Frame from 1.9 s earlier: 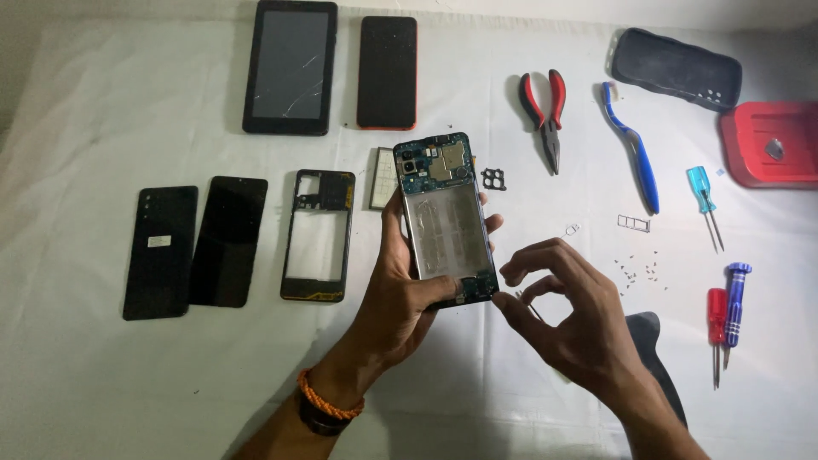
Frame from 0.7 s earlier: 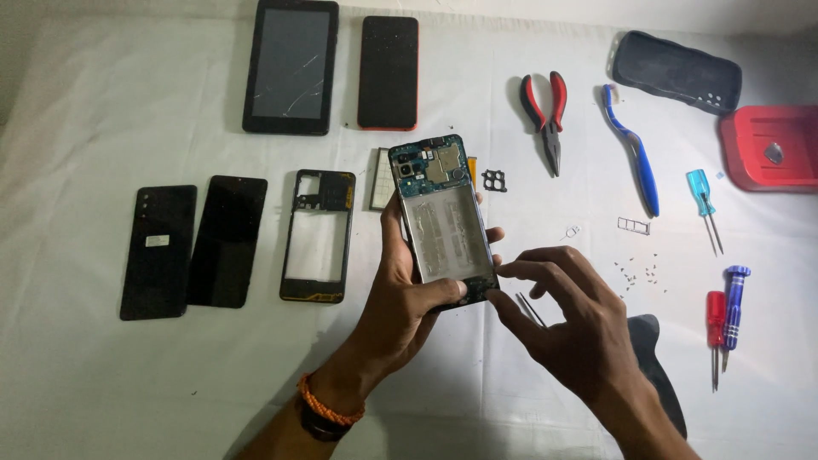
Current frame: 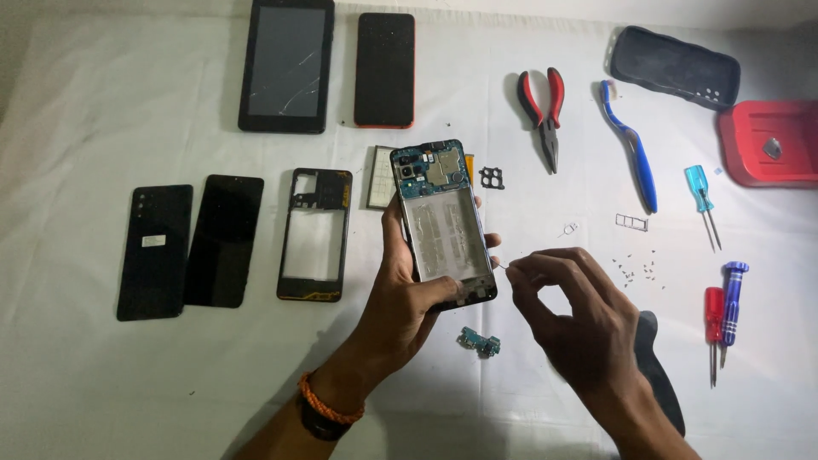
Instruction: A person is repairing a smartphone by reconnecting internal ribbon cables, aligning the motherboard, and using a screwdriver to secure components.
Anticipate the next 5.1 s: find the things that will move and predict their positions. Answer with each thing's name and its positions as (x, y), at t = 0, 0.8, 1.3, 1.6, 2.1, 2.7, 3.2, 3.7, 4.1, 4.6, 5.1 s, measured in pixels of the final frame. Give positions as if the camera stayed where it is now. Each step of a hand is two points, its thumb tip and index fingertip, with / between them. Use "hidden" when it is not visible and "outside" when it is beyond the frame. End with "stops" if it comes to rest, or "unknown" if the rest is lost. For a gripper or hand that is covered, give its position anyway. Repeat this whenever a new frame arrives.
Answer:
open smartphone chassis with motherboard: (444, 225) (422, 211) (432, 215) (430, 215) (443, 224) (443, 228) stops
small blue charging circuit board: (479, 342) (478, 339) (507, 316) (506, 312) (509, 306) (521, 298) (491, 295) (473, 298) (466, 297) stops
left hand: (467, 282)/(435, 182) (458, 275)/(405, 173) (473, 284)/(422, 181) (466, 282)/(416, 177) (484, 287)/(430, 184) (473, 253)/(435, 185) (469, 252)/(428, 180) stops
right hand: (511, 266)/(521, 271) (483, 354)/(486, 329) (516, 335)/(507, 311) (515, 327)/(482, 287) (515, 320)/(483, 267) (530, 323)/(545, 293) (505, 307)/(502, 296) (503, 303)/(486, 291) (497, 299)/(493, 281) (503, 295)/(483, 276) (502, 297)/(483, 276)

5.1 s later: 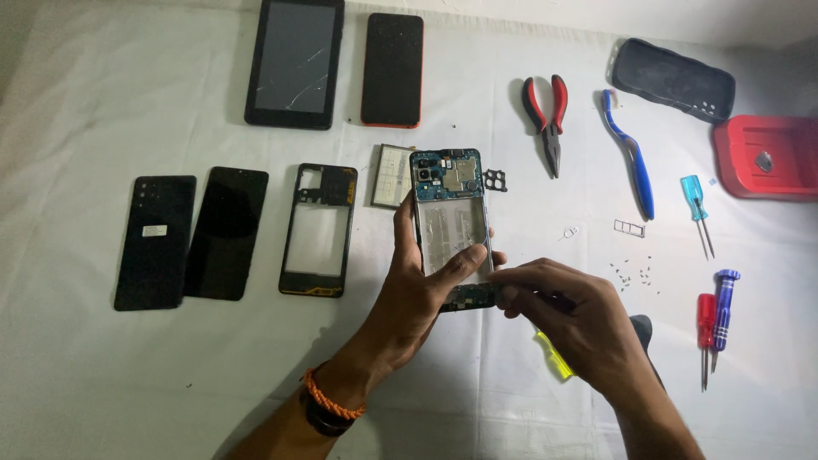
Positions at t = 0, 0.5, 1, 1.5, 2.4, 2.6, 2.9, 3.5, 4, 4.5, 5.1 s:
left hand: (481, 252)/(434, 179) (483, 253)/(440, 186) (484, 252)/(433, 181) (481, 250)/(438, 184) (477, 248)/(438, 181) (479, 247)/(435, 180) (477, 249)/(429, 182) (479, 250)/(435, 180) (471, 257)/(425, 179) (489, 294)/(446, 177) (474, 300)/(446, 183)
right hand: (505, 297)/(487, 276) (500, 293)/(487, 284) (499, 293)/(485, 284) (478, 313)/(476, 293) (491, 297)/(493, 282) (488, 305)/(488, 283) (480, 309)/(486, 284) (475, 306)/(485, 283) (481, 308)/(492, 280) (488, 305)/(499, 285) (496, 297)/(514, 282)

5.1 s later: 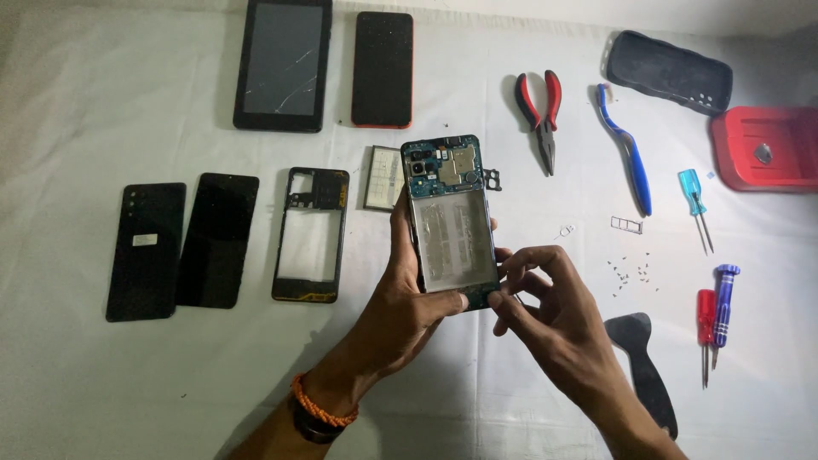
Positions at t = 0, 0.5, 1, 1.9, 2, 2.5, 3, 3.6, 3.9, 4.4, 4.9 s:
open smartphone chassis with motherboard: (451, 225) (451, 225) (456, 226) (446, 222) (446, 223) (441, 219) (437, 219) (434, 218) (434, 217) (432, 216) (441, 214)
left hand: (469, 300)/(437, 181) (471, 296)/(436, 181) (473, 299)/(450, 190) (472, 296)/(441, 184) (479, 296)/(432, 175) (474, 290)/(424, 175) (478, 287)/(429, 179) (468, 287)/(420, 176) (468, 287)/(417, 176) (467, 283)/(417, 176) (477, 284)/(427, 175)

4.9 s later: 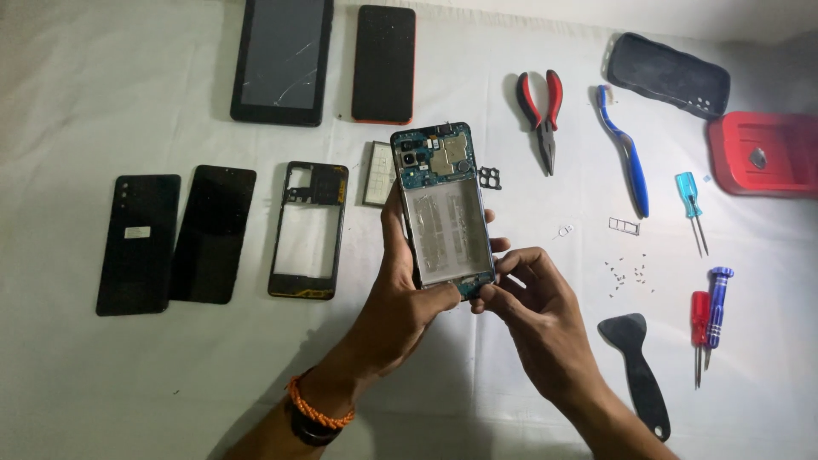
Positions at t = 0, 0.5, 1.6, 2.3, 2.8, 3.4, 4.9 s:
open smartphone chassis with motherboard: (444, 212) (453, 207) (436, 205) (432, 207) (441, 214) (450, 219) (478, 248)
small blue charging circuit board: (470, 286) (476, 286) (461, 279) (459, 281) (465, 287) (472, 293) (491, 330)
yellow-handled screwdriver: (535, 326) (535, 326) (535, 326) (764, 380) (750, 294) (717, 265) (607, 294)
tiny screw: hidden hidden hidden hidden hidden (650, 260) (520, 299)
left hand: (479, 284)/(429, 172) (472, 283)/(452, 183) (451, 287)/(438, 184) (448, 288)/(435, 182) (453, 294)/(442, 192) (461, 297)/(442, 186) (516, 304)/(516, 300)
right hand: (480, 288)/(500, 278) (482, 286)/(504, 276) (654, 365)/(669, 343) (762, 392)/(758, 374) (741, 299)/(742, 282) (715, 261)/(709, 256) (611, 290)/(600, 286)

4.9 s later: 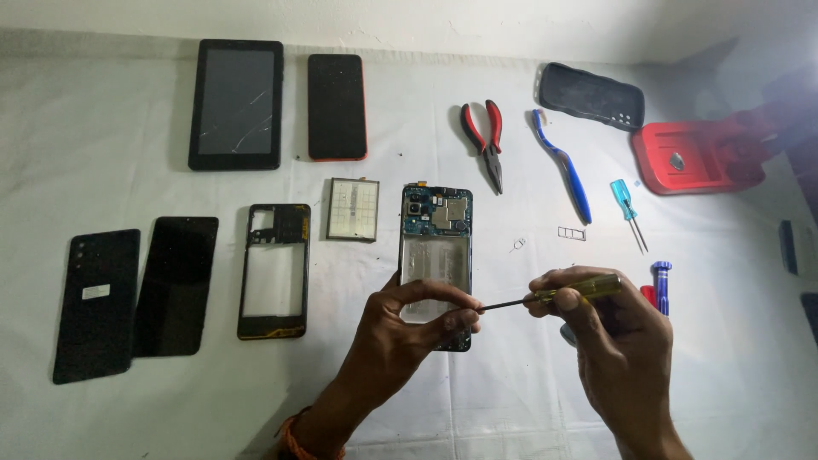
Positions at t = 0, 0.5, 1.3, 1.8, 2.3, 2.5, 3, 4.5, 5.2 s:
yellow-handled screwdriver: (553, 295) (554, 312) (550, 319) (544, 336) (549, 330) (553, 330) (575, 332) (527, 360) (483, 320)
tiny screw: (481, 309) (481, 315) (481, 320) (479, 323) (481, 319) (484, 319) (492, 319) (477, 341) hidden
left hand: (476, 314)/(476, 311) (475, 325)/(479, 311) (476, 326)/(480, 316) (476, 328)/(479, 316) (477, 325)/(479, 315) (483, 327)/(481, 317) (451, 319)/(477, 287) (443, 326)/(404, 217) (445, 323)/(404, 215)
right hand: (560, 292)/(551, 288) (557, 309)/(556, 301) (547, 317)/(551, 310) (523, 331)/(527, 325) (537, 332)/(556, 326) (545, 331)/(562, 324) (576, 322)/(588, 322) (497, 350)/(514, 344) (466, 335)/(498, 304)

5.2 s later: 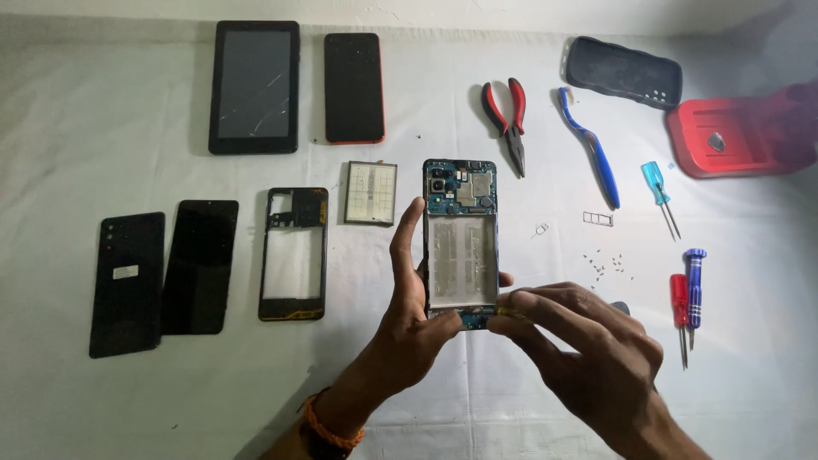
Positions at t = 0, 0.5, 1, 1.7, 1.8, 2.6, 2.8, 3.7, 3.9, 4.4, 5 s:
yellow-handled screwdriver: (505, 309) (495, 310) (509, 317) (499, 331) (500, 329) (495, 309) stops
left hand: (465, 311)/(423, 200) (455, 298)/(409, 194) (456, 301)/(411, 194) (467, 299)/(418, 195) (465, 300)/(418, 196) (453, 308)/(437, 211) (448, 305)/(433, 214) (452, 309)/(449, 215) (450, 306)/(436, 213) (451, 310)/(445, 215) (449, 307)/(435, 217)
right hand: (487, 324)/(521, 294) (505, 320)/(508, 306) (479, 336)/(517, 306) (469, 349)/(480, 316) (467, 345)/(488, 314) (496, 318)/(493, 296) (505, 308)/(501, 289) (499, 310)/(503, 299) (528, 294)/(504, 286) (501, 315)/(512, 297) (518, 301)/(504, 291)

